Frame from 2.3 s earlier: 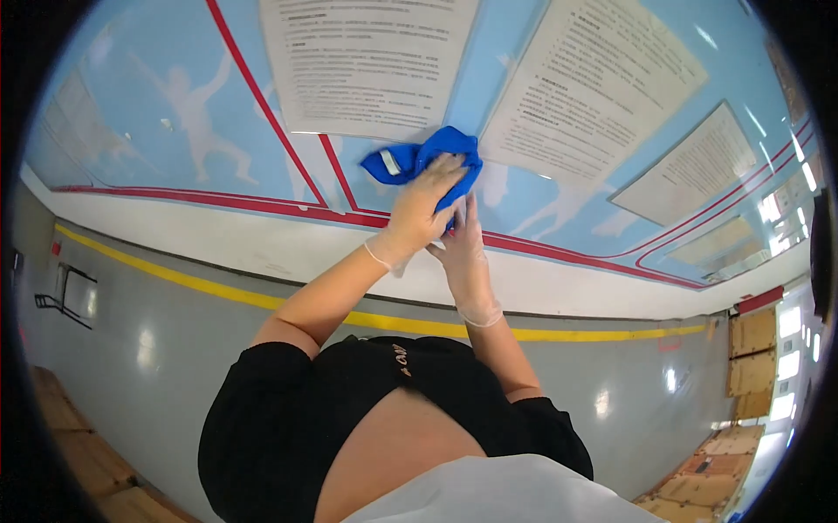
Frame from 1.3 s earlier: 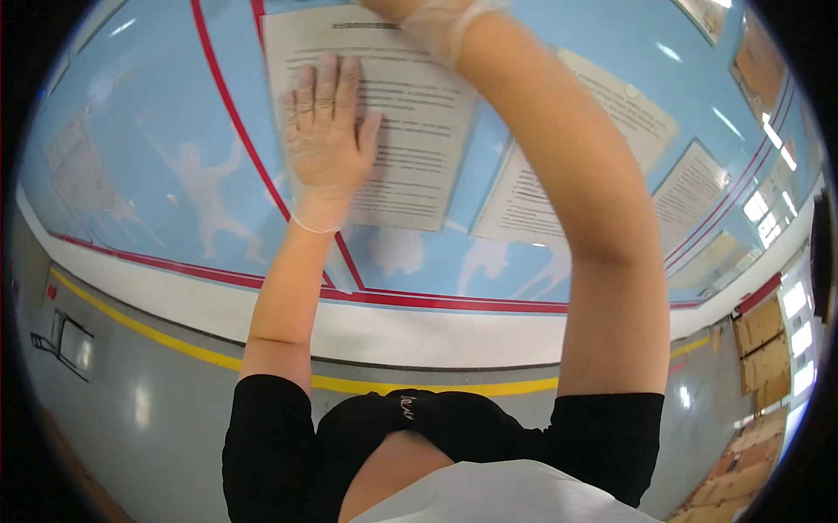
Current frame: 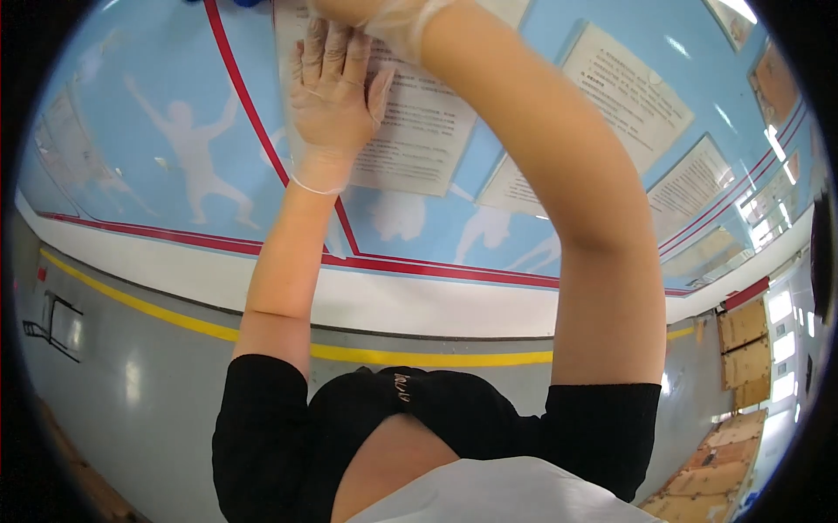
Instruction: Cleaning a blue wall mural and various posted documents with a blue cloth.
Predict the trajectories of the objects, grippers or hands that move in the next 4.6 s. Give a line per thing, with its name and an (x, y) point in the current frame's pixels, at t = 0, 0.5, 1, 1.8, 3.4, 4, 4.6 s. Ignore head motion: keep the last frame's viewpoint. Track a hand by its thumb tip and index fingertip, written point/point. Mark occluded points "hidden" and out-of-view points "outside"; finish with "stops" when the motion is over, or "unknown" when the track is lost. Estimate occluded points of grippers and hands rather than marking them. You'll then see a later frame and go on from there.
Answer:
blue cleaning cloth: (244, 3) hidden hidden (417, 168) (357, 219) (376, 23) (326, 202)
left hand: (390, 67)/(366, 17) (382, 65)/(364, 6) (387, 63)/(367, 4) (377, 63)/(358, 5) (200, 96)/(184, 57) (199, 79)/(186, 40) (198, 84)/(187, 43)
right hand: outside (566, 7)/outside outside (420, 199)/(403, 175) (352, 236)/(336, 209) outside (315, 222)/(304, 205)

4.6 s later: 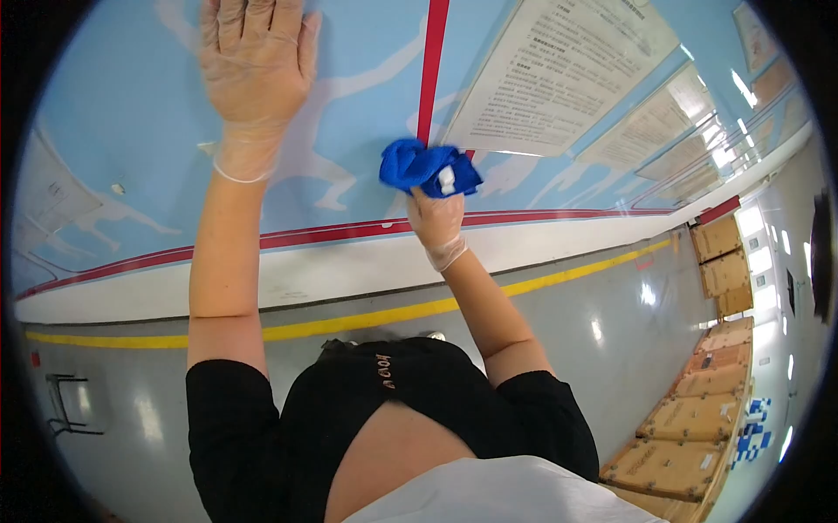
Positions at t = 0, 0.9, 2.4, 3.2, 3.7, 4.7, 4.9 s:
blue cleaning cloth: (428, 167) hidden hidden (381, 192) (408, 208) (442, 228) (487, 212)
left hand: (298, 18)/outside (326, 19)/outside (308, 16)/outside (311, 17)/outside (311, 6)/outside (310, 5)/outside (304, 10)/outside

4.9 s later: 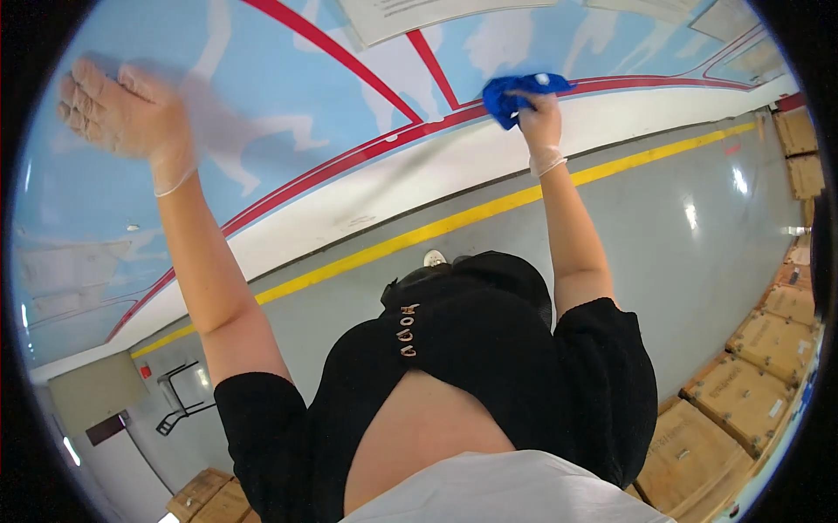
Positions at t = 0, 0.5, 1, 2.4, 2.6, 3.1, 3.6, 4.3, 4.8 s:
blue cleaning cloth: (519, 94) (403, 88) (377, 103) hidden (73, 150) hidden hidden hidden hidden
right hand: (517, 105)/(513, 82) (393, 118)/(382, 98) (401, 133)/(368, 111) unknown

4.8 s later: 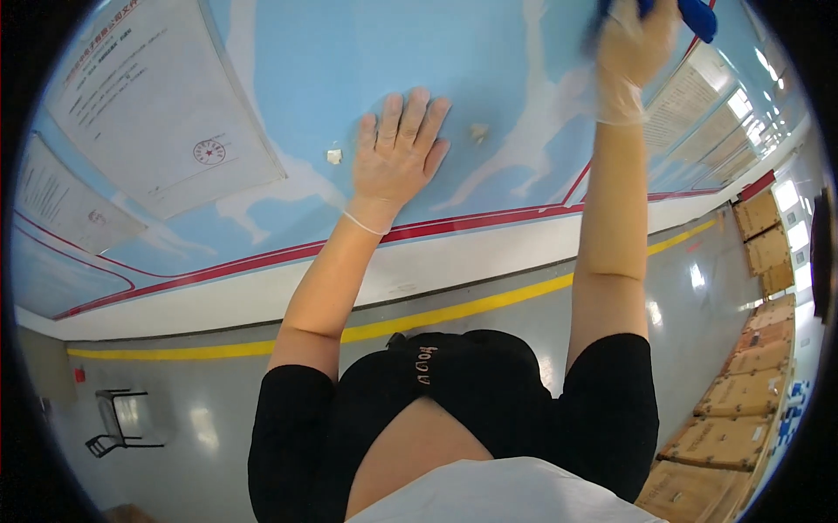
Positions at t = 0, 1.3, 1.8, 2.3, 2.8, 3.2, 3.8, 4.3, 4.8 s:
blue cleaning cloth: (674, 13) hidden (366, 229) (499, 121) (405, 199) (489, 125) (514, 249) (551, 275) (640, 140)
left hand: (443, 137)/(440, 98) (329, 336)/(303, 316) (331, 332)/(313, 308) (361, 324)/(347, 297) (378, 333)/(362, 310) (370, 374)/(348, 357) (416, 315)/(413, 286) (546, 276)/(545, 259) (640, 147)/(644, 124)

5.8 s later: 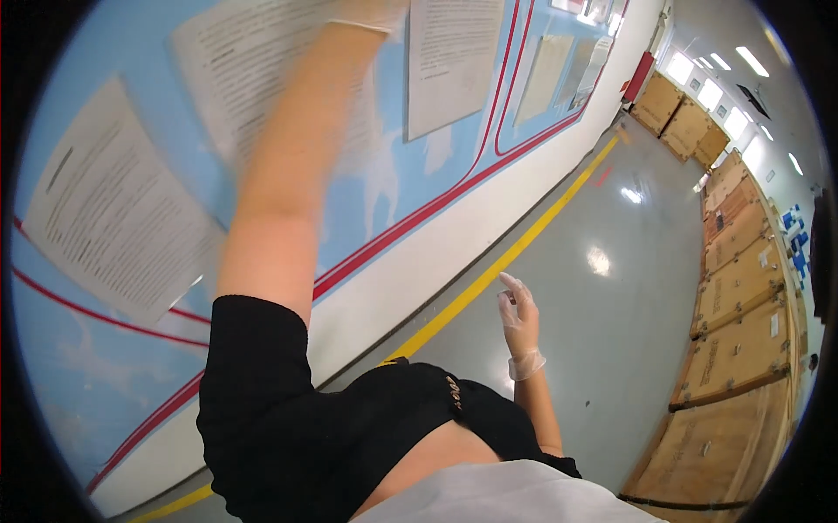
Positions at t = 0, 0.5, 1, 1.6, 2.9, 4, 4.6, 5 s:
blue cleaning cloth: hidden hidden hidden (480, 119) (415, 228) outside hidden hidden
right hand: (501, 298)/(502, 277) (509, 249)/(506, 236) (522, 200)/(514, 193) (527, 202)/(519, 199) (471, 218)/(454, 194) outside outside outside

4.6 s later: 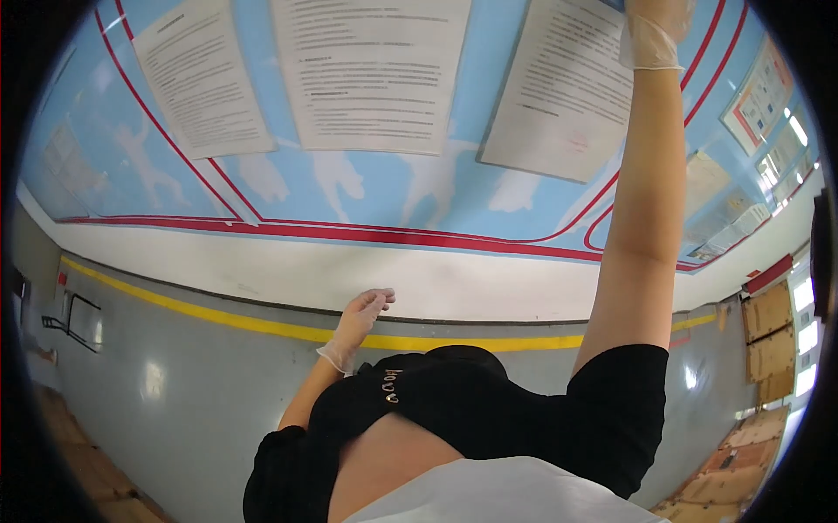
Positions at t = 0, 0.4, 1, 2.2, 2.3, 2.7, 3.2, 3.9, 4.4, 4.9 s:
blue cleaning cloth: hidden hidden hidden hidden hidden hidden (220, 67) (291, 144) (209, 196) (180, 120)
left hand: (382, 297)/(392, 295) (374, 299)/(385, 296) (393, 297)/(403, 296) (396, 308)/(405, 304) (391, 305)/(399, 301) (375, 300)/(384, 297) (289, 307)/(298, 302) (247, 336)/(254, 331) (210, 325)/(215, 320) (191, 281)/(197, 277)

